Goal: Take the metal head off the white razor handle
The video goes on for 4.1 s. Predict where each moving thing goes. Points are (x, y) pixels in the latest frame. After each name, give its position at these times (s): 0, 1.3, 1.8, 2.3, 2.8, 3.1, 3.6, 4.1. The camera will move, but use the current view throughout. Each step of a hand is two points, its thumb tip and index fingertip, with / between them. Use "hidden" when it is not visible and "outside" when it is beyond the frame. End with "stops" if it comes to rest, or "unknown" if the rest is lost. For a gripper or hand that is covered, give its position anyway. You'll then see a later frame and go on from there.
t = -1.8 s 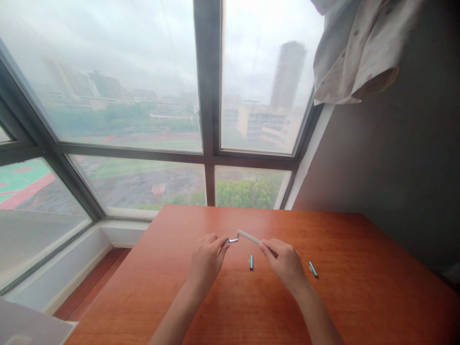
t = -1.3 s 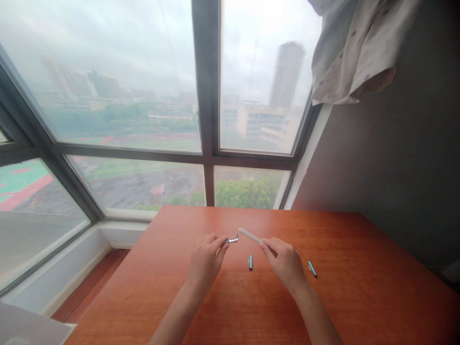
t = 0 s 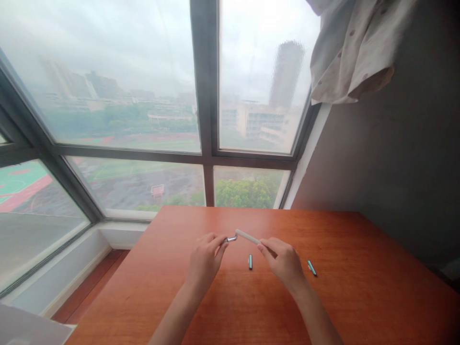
right hand: (262, 245)/(258, 247) (262, 245)/(259, 253) (262, 244)/(264, 259) (262, 244)/(264, 259) (262, 243)/(263, 258) (262, 243)/(262, 258) (262, 244)/(258, 248) (262, 244)/(258, 247)

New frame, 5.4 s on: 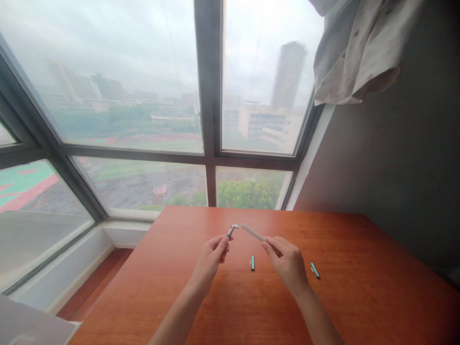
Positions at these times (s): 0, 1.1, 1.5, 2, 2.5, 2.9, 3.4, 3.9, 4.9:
right hand: (265, 244)/(261, 243) (263, 245)/(258, 247) (265, 242)/(261, 250) (258, 245)/(252, 251) (258, 246)/(251, 248) (259, 245)/(253, 246) (258, 247)/(250, 247) (258, 246)/(252, 248) (257, 246)/(251, 245)

